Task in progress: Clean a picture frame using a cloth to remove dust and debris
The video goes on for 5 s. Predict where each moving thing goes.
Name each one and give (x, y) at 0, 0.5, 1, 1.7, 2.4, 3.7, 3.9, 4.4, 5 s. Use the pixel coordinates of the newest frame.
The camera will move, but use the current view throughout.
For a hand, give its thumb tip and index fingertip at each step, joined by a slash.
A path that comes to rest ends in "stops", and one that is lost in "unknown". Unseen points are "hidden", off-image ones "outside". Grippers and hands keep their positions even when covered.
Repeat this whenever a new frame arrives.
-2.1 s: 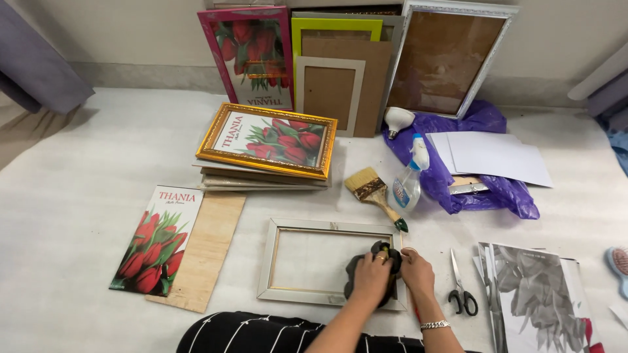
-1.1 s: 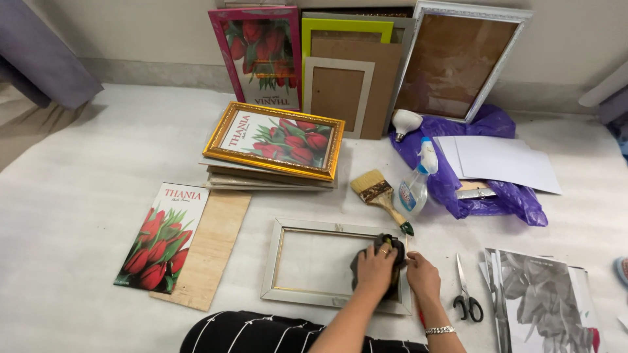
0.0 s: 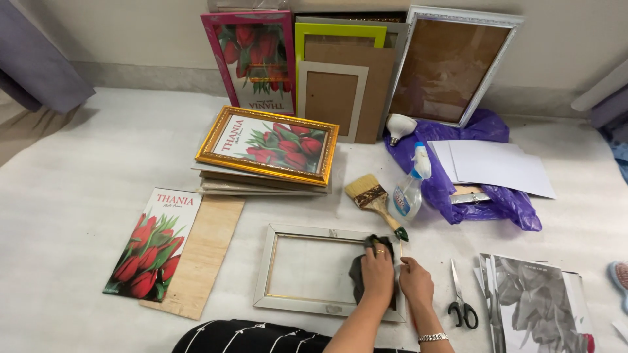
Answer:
dark gray and yellow cloth: (373, 267) (365, 302) (359, 260) (330, 276) (294, 292) (277, 263) (269, 300) (316, 302) (376, 296)
left hand: (385, 259)/(384, 247) (380, 311)/(388, 306) (377, 256)/(379, 245) (333, 277)/(354, 266) (293, 296)/(318, 289) (281, 262)/(296, 246) (262, 305)/(284, 288) (312, 288)/(308, 272) (268, 285)/(266, 281)
right hand: (405, 268)/(402, 260) (405, 270)/(403, 262) (405, 269)/(402, 261) (406, 271)/(402, 264) (405, 271)/(402, 263) (407, 279)/(399, 266) (405, 284)/(398, 269) (318, 301)/(324, 276) (377, 313)/(373, 282)

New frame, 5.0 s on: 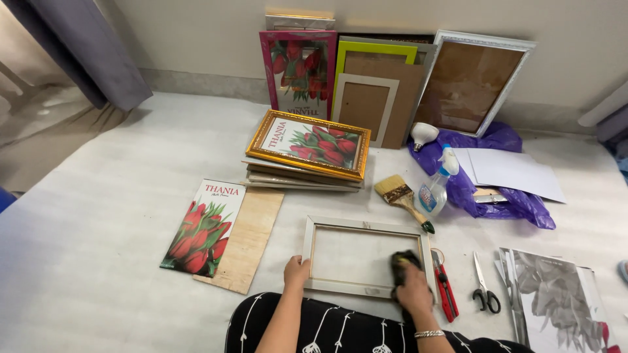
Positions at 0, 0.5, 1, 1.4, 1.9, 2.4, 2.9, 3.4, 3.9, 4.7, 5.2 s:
dark gray and yellow cloth: (406, 275) (330, 258) (413, 268) (325, 247) (364, 237) (409, 266) (373, 279) (348, 259) (352, 257) (367, 241) (377, 258)
silver picture frame with clear glass: (367, 258) (370, 253) (360, 249) stops
left hand: (307, 262)/(303, 260) (302, 253)/(316, 251) (305, 245)/(305, 246) (306, 246)/(301, 240) stops
right hand: (408, 289)/(403, 263) (329, 271)/(335, 255) (410, 267)/(417, 254) (314, 251)/(313, 233) (360, 233)/(359, 221) (406, 255)/(409, 244) (375, 269)/(383, 263) (345, 257)/(346, 242) (349, 257)/(352, 245) (366, 235)/(365, 223) (377, 249)/(386, 243)

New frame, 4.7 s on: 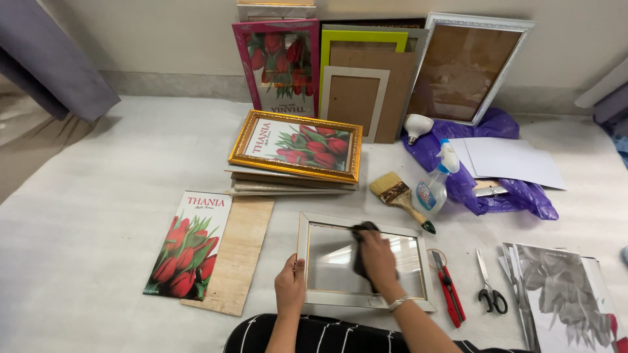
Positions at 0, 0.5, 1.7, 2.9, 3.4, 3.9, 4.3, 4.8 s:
dark gray and yellow cloth: (367, 251) (379, 266) (319, 282) (381, 300) (345, 294) (327, 247) (399, 262) (410, 300)
right hand: (366, 244)/(364, 232) (378, 257)/(387, 249) (319, 290)/(314, 273) (388, 304)/(373, 295) (344, 300)/(336, 291) (321, 241)/(316, 229) (401, 253)/(399, 239) (415, 283)/(421, 284)

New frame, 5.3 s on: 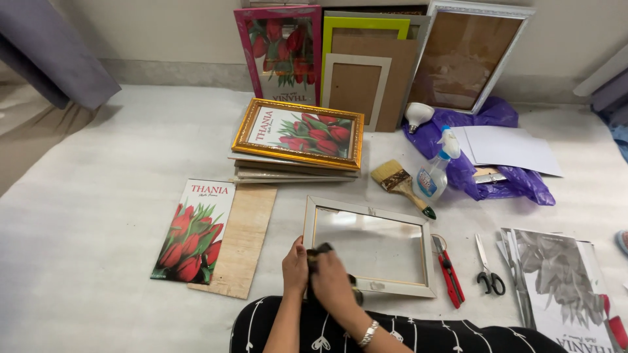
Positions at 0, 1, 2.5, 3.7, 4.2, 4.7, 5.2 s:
dark gray and yellow cloth: (325, 274) (315, 218) (317, 237) (327, 214) (406, 236) (323, 216) (416, 240)
left hand: (301, 246)/(304, 237) (298, 244)/(313, 248) (281, 246)/(307, 233) (312, 242)/(308, 238) (311, 241)/(306, 235) (310, 240)/(305, 237) (301, 238)/(301, 235)
right hand: (317, 272)/(318, 265) (311, 209)/(310, 197) (312, 234)/(306, 219) (324, 213)/(314, 199) (410, 225)/(411, 220) (319, 214)/(310, 201) (418, 230)/(416, 215)

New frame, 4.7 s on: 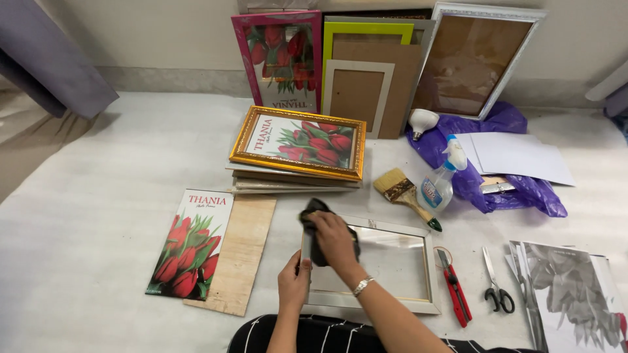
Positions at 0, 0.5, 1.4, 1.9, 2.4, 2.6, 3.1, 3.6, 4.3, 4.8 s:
dark gray and yellow cloth: (324, 231) (421, 253) (428, 280) (329, 292) (426, 304) (384, 298) (356, 294) (382, 293) (446, 280) (328, 265)
left hand: (310, 258)/(306, 252) (301, 255)/(301, 250) (300, 256)/(301, 251) (282, 255)/(302, 252) (278, 254)/(302, 252) (281, 255)/(303, 253) (278, 252)/(300, 251) (279, 252)/(302, 251) (296, 256)/(302, 254) (298, 257)/(300, 252)
right hand: (319, 229)/(310, 216) (423, 242)/(421, 226) (426, 279)/(423, 258) (322, 309)/(310, 302) (425, 310)/(414, 305) (377, 313)/(364, 298) (352, 315)/(340, 303) (378, 302)/(369, 293) (445, 274)/(443, 257) (311, 270)/(312, 249)

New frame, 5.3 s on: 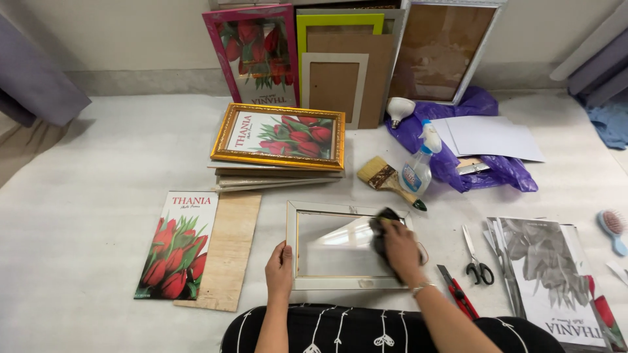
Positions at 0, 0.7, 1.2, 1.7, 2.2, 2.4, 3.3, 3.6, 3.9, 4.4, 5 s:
dark gray and yellow cloth: (390, 239) (359, 253) (359, 253) (359, 253) (359, 253) (359, 253) (357, 268) (365, 271) (401, 270) (392, 231) (289, 249)
silver picture frame with clear glass: (353, 246) (352, 252) (351, 247) (353, 246) (357, 246) (363, 244) stops
thin rubber band: (421, 255) (428, 251) (425, 249) (450, 227) (438, 218) stops
left hand: (289, 246)/(290, 243) (284, 259)/(284, 254) (286, 259)/(282, 249) (288, 255)/(283, 246) (300, 257)/(285, 248) (303, 253)/(286, 251) (372, 277)/(377, 263) (398, 286)/(393, 267) (416, 274)/(429, 263) (413, 221)/(416, 208) (300, 239)/(299, 223)
right hand: (389, 237)/(385, 220) (419, 255)/(422, 241) (421, 251)/(423, 239) (449, 234)/(460, 230) (421, 237)/(428, 246) (434, 236)/(425, 242) (441, 226)/(425, 232) (441, 227)/(431, 233) (444, 231)/(427, 228) (448, 227)/(433, 236) (438, 235)/(433, 238)

